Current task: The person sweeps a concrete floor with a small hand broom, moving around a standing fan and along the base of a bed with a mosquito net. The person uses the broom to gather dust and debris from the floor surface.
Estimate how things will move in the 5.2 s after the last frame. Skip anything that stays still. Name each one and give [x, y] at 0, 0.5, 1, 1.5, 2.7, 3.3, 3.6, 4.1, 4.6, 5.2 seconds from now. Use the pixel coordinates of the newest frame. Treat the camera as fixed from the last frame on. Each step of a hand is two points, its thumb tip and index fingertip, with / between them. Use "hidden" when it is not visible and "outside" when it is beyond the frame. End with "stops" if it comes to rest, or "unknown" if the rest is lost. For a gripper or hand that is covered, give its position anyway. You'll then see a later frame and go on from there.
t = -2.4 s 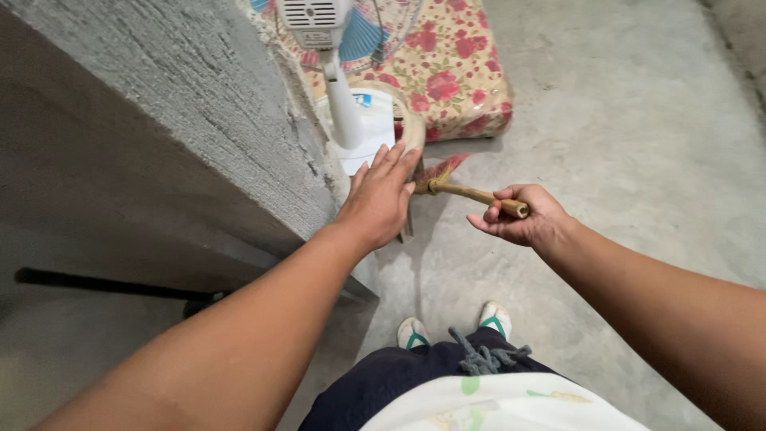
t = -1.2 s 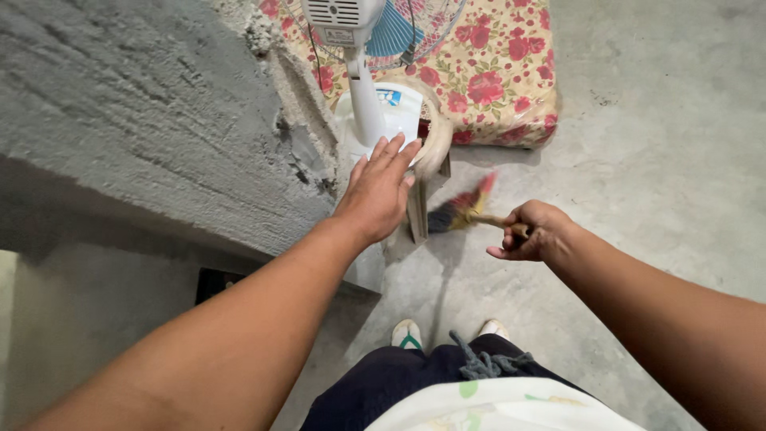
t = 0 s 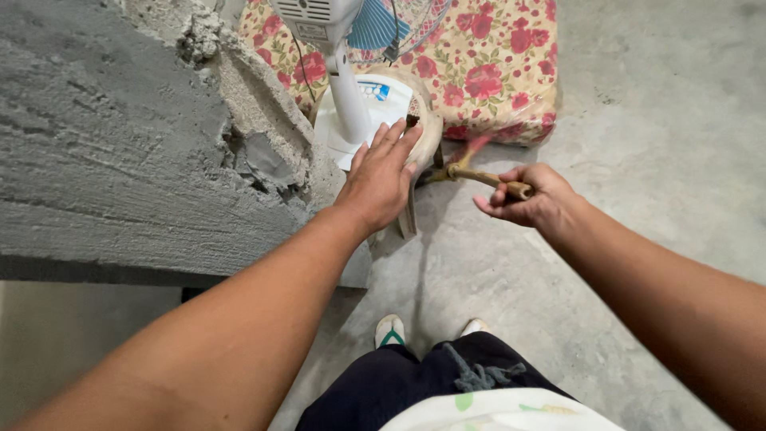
small broom with bamboo handle and red and black bristles: [469, 175] [488, 179] [516, 167] [489, 156] [489, 223] [480, 240] [445, 217] [483, 227] [436, 234] [404, 289]
left hand: [410, 167]/[418, 129] [404, 166]/[406, 127] [410, 160]/[409, 120] [414, 160]/[412, 121] [380, 169]/[374, 130] [363, 169]/[359, 131] [351, 171]/[350, 133] [335, 169]/[341, 128] [338, 164]/[339, 124] [324, 160]/[324, 117]
right hand: [505, 181]/[502, 184] [528, 162]/[514, 161] [578, 162]/[573, 166] [542, 155]/[534, 158] [507, 234]/[502, 234] [504, 250]/[503, 254] [474, 237]/[473, 236] [498, 245]/[498, 246] [477, 254]/[477, 260] [465, 295]/[456, 288]

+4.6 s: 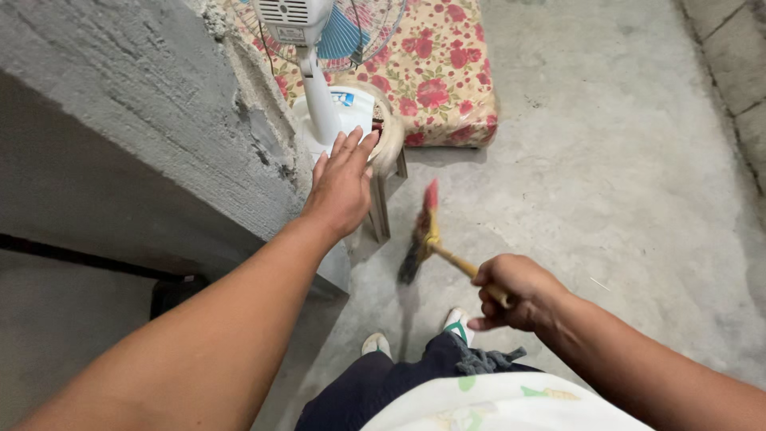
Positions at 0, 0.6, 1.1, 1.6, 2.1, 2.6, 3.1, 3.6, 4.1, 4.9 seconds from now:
small broom with bamboo handle and red and black bristles: [443, 253] [405, 299] [387, 221] [413, 207] [433, 202] [436, 187] [428, 186] [437, 210] [444, 217] [444, 221]
left hand: [365, 172]/[373, 136] [353, 166]/[361, 128] [367, 167]/[377, 131] [400, 155]/[415, 124] [424, 149]/[438, 113] [426, 138]/[436, 101] [414, 121]/[421, 84] [403, 121]/[408, 84] [391, 120]/[394, 85] [392, 123]/[396, 90]
right hand: [478, 277]/[477, 282] [463, 313]/[454, 306] [450, 277]/[444, 259] [460, 265]/[451, 243] [461, 233]/[458, 220] [464, 220]/[457, 203] [496, 215]/[484, 207] [499, 239]/[489, 233] [504, 247]/[494, 240] [509, 231]/[507, 229]

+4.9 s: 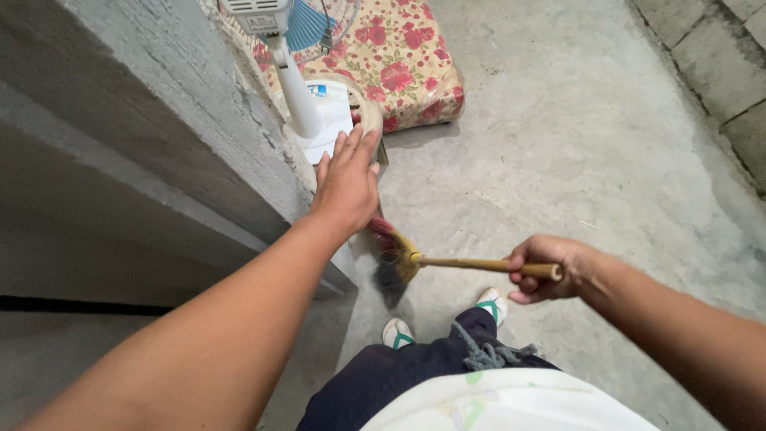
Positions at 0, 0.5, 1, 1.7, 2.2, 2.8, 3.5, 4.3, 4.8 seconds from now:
small broom with bamboo handle and red and black bristles: [440, 262] [447, 260] [390, 313] [470, 252] [463, 259] [422, 236] [489, 271] [482, 269] [466, 291]
left hand: [373, 170]/[373, 132] [378, 168]/[379, 130] [393, 164]/[396, 127] [384, 164]/[387, 128] [383, 163]/[387, 124] [378, 165]/[383, 128] [396, 166]/[405, 132] [404, 162]/[413, 126] [403, 158]/[414, 123]
right hand: [511, 269]/[508, 266] [516, 280]/[513, 278] [466, 288]/[465, 292] [525, 261]/[521, 261] [526, 263]/[524, 264] [476, 257]/[473, 255] [519, 294]/[514, 292] [512, 302]/[509, 302] [529, 317]/[526, 318]

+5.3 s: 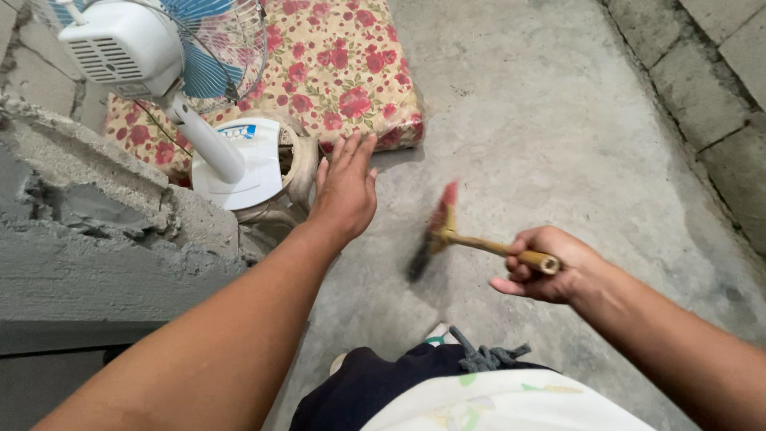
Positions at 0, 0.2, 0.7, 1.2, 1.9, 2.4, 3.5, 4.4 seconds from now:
small broom with bamboo handle and red and black bristles: [462, 241] [438, 230] [509, 233] [393, 229] [411, 219] [404, 242] [435, 196] [467, 227]
left hand: [372, 174]/[370, 137] [369, 173]/[368, 136] [360, 171]/[358, 134] [351, 164]/[349, 126] [336, 170]/[326, 120] [321, 159]/[308, 108] [327, 146]/[305, 100] [351, 135]/[333, 89]
right hand: [515, 250]/[515, 251] [503, 236]/[504, 236] [549, 230]/[547, 230] [448, 241]/[448, 240] [436, 237]/[437, 236] [453, 245]/[454, 245] [479, 186]/[475, 187] [488, 214]/[491, 207]

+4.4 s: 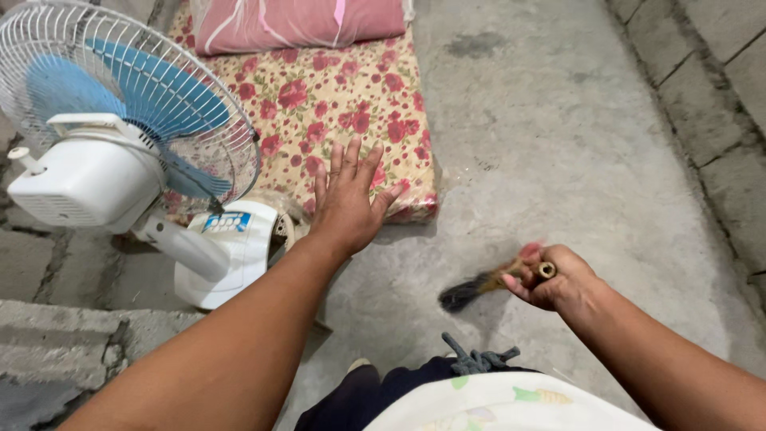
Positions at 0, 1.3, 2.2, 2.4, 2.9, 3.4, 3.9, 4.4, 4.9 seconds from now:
small broom with bamboo handle and red and black bristles: [505, 275] [523, 161] [534, 108] [538, 97] [542, 73] [562, 47] [592, 20] [608, 0] outside
left hand: [397, 191]/[377, 144] [474, 92]/[461, 51] [490, 35]/[481, 2] [497, 23]/outside [506, 7]/outside outside outside outside outside
right hand: [528, 262]/[530, 254] [572, 152]/[571, 154] [578, 99]/[578, 100] [580, 85]/[579, 89] [586, 61]/[585, 63] [607, 31]/[604, 34] [632, 4]/[631, 7] outside outside

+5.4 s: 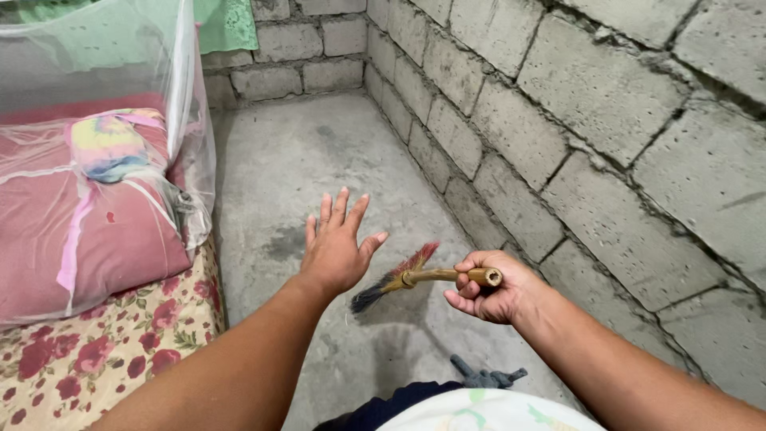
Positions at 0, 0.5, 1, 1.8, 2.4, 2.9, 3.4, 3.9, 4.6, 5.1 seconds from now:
small broom with bamboo handle and red and black bristles: [423, 277] [405, 228] [393, 176] [394, 125] [388, 86] [377, 61] [365, 47] [363, 32] [362, 16] [345, 8]
left hand: [383, 235]/[364, 196] [370, 202]/[349, 168] [361, 153]/[336, 127] [365, 107]/[340, 84] [363, 65]/[341, 47] [352, 42]/[332, 25] [339, 26]/[321, 11] [343, 14]/[322, 0] outside outside
right hand: [464, 266]/[462, 268] [441, 218]/[440, 219] [425, 162]/[425, 163] [422, 113]/[422, 113] [414, 75]/[414, 76] [401, 49]/[402, 50] [387, 36]/[388, 37] [384, 21]/[384, 22] [380, 5]/[380, 6] outside

